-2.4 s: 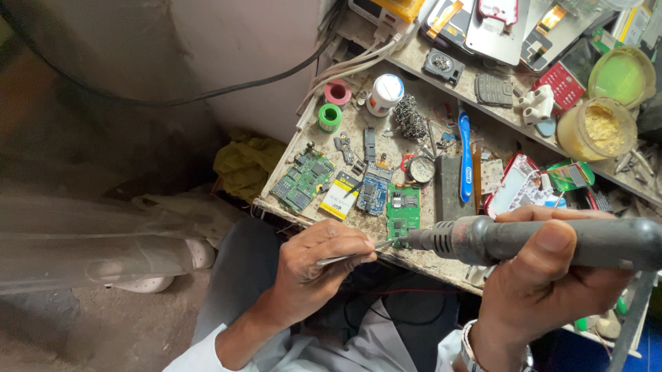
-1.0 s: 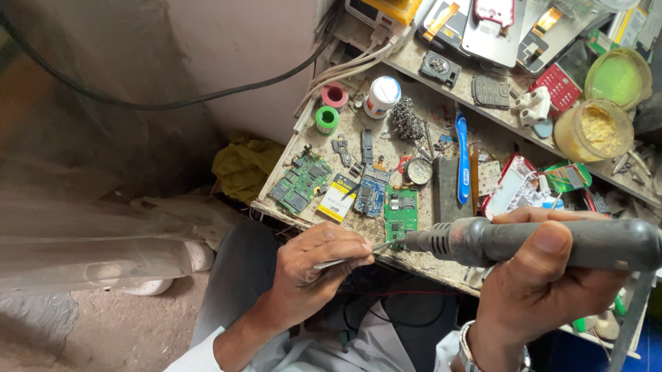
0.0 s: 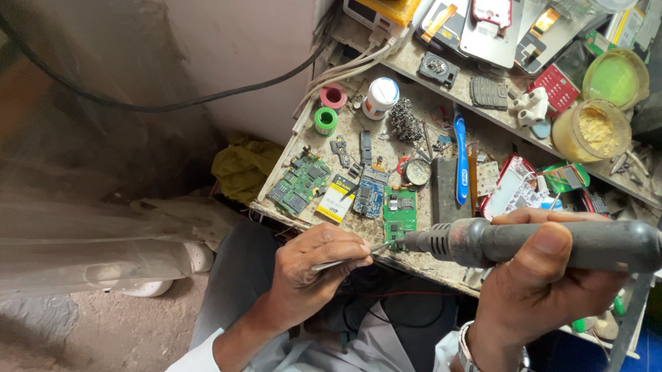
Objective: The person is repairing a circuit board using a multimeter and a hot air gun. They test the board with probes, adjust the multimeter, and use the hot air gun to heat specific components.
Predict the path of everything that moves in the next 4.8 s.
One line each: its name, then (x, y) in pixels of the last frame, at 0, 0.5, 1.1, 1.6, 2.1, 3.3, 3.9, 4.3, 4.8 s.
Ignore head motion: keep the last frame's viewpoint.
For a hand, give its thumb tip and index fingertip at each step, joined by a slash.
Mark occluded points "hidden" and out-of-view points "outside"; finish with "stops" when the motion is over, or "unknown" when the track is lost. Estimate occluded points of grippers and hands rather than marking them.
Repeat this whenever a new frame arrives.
grey hot air gun: (517, 244) (517, 244) (517, 244) (517, 244) (516, 242) (516, 242) (516, 243) (516, 243) (536, 248)
right hand: (543, 241)/(541, 231) (544, 240)/(540, 234) (546, 241)/(537, 235) (545, 240)/(540, 236) (545, 239)/(537, 233) (546, 238)/(544, 232) (546, 240)/(539, 234) (547, 241)/(539, 235) (572, 244)/(565, 235)

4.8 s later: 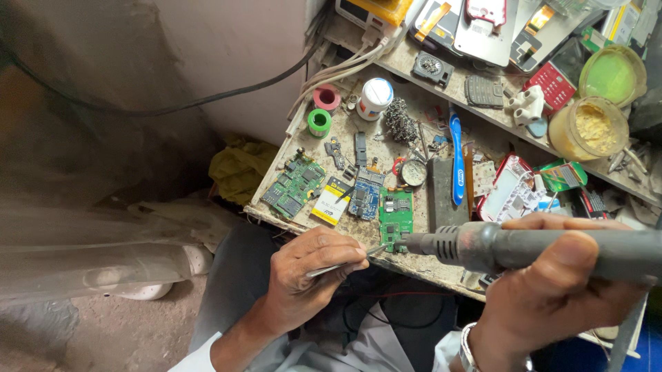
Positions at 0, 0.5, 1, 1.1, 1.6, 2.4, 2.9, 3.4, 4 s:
grey hot air gun: (533, 250) (578, 275) (599, 284) (597, 283) (605, 254) (597, 215) (641, 186) outside outside
metal tweezers: (345, 261) (345, 262) (340, 261) (339, 261) (324, 250) (321, 251) (330, 261) (336, 258) (316, 256)
left hand: (362, 265)/(361, 256) (362, 264)/(360, 254) (359, 265)/(357, 254) (358, 264)/(357, 253) (344, 257)/(338, 248) (342, 256)/(337, 247) (349, 268)/(341, 259) (355, 262)/(350, 253) (327, 264)/(324, 254)
right hand: (569, 246)/(562, 236) (643, 288)/(609, 274) (636, 291)/(618, 282) (635, 291)/(618, 283) outside/(646, 260) (630, 279)/(623, 236) (658, 247)/(627, 199) outside/(648, 193) outside

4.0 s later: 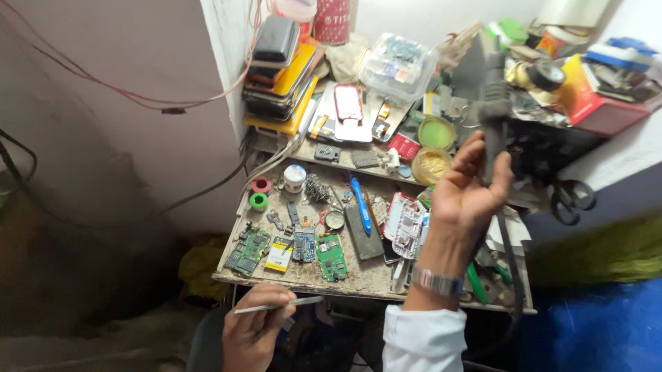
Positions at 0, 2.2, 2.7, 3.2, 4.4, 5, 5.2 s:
grey hot air gun: (493, 119) hidden hidden hidden (457, 141) stops
metal tweezers: (279, 305) hidden hidden (404, 305) (386, 311) (391, 310) (403, 313)
left hand: (290, 309)/(284, 300) (277, 288)/(278, 277) (273, 272)/(277, 252) (298, 255)/(309, 240) (301, 259)/(309, 234) (315, 269)/(317, 244) (310, 285)/(325, 248)

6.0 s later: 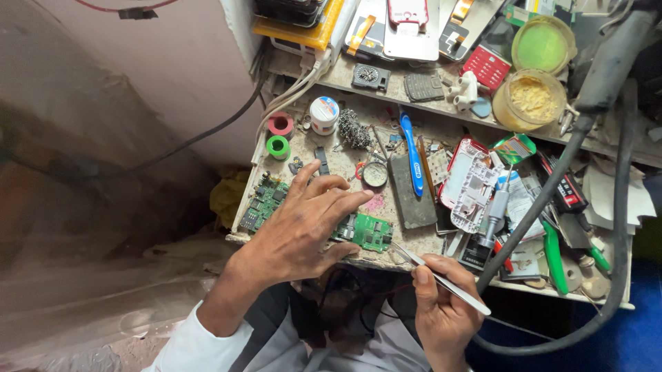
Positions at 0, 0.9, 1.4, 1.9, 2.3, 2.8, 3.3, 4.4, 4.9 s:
left hand: (355, 252)/(369, 191) (356, 253)/(366, 184) (357, 256)/(367, 189) (358, 257)/(366, 190) (357, 257)/(366, 191) (356, 254)/(365, 185) (353, 256)/(364, 189) (353, 254)/(362, 188) (351, 252)/(358, 182)
right hand: (422, 272)/(433, 262) (411, 270)/(425, 260) stops

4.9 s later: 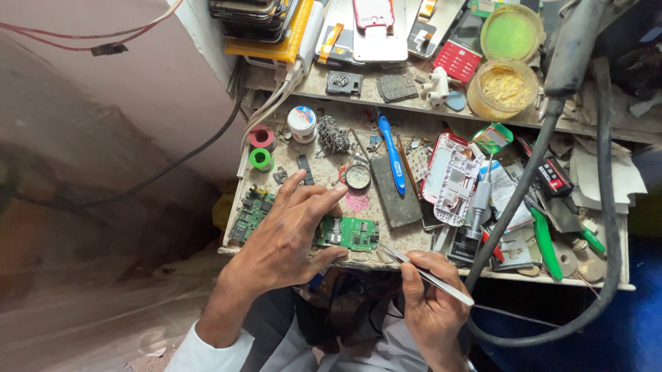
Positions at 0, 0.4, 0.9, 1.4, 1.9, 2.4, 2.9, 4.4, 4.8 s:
metal tweezers: (426, 275) (428, 276) (434, 276) (421, 212) (418, 205) (423, 215) stops
blue digital multimeter: hidden hidden hidden hidden hidden hidden hidden (305, 371) outside
left hand: (344, 255)/(341, 186) (345, 255)/(341, 190) (346, 254)/(343, 189) (339, 249)/(343, 196) (291, 302)/(302, 295) outside/(320, 363) outside outside/(293, 335) outside/(311, 357)
right hand: (406, 267)/(416, 255) (409, 268)/(419, 256) (416, 267)/(425, 255) (409, 219)/(432, 185) (410, 244)/(427, 231) (427, 337)/(433, 330) (446, 236)/(480, 231) outside outside

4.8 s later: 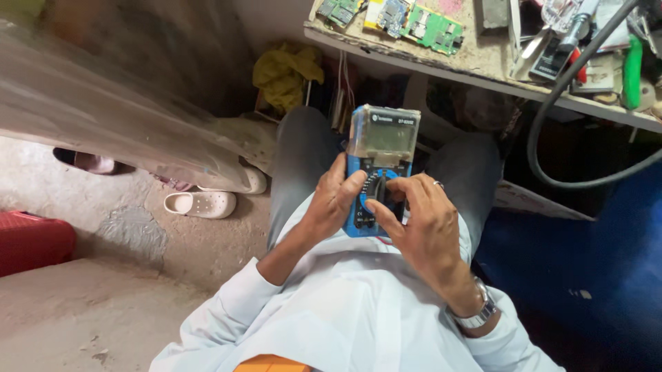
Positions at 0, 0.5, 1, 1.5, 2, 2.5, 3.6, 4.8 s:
blue digital multimeter: (380, 172) (379, 167) (381, 178) (407, 169) outside outside outside outside
red and black probe leads: (385, 241) (385, 241) (385, 241) (403, 238) (494, 233) (427, 174) (438, 155) (466, 204)
left hand: (358, 171)/(361, 159) (359, 164)/(364, 158) (362, 168)/(374, 166) (368, 176)/(382, 147) (368, 219)/(378, 207) (227, 190)/(230, 174) (316, 186)/(320, 167) (395, 186)/(409, 164)
right hand: (373, 199)/(391, 188) (380, 197)/(382, 181) (386, 205)/(377, 187) (424, 209)/(417, 165) outside outside (542, 168)/(542, 167) (404, 188)/(413, 170)

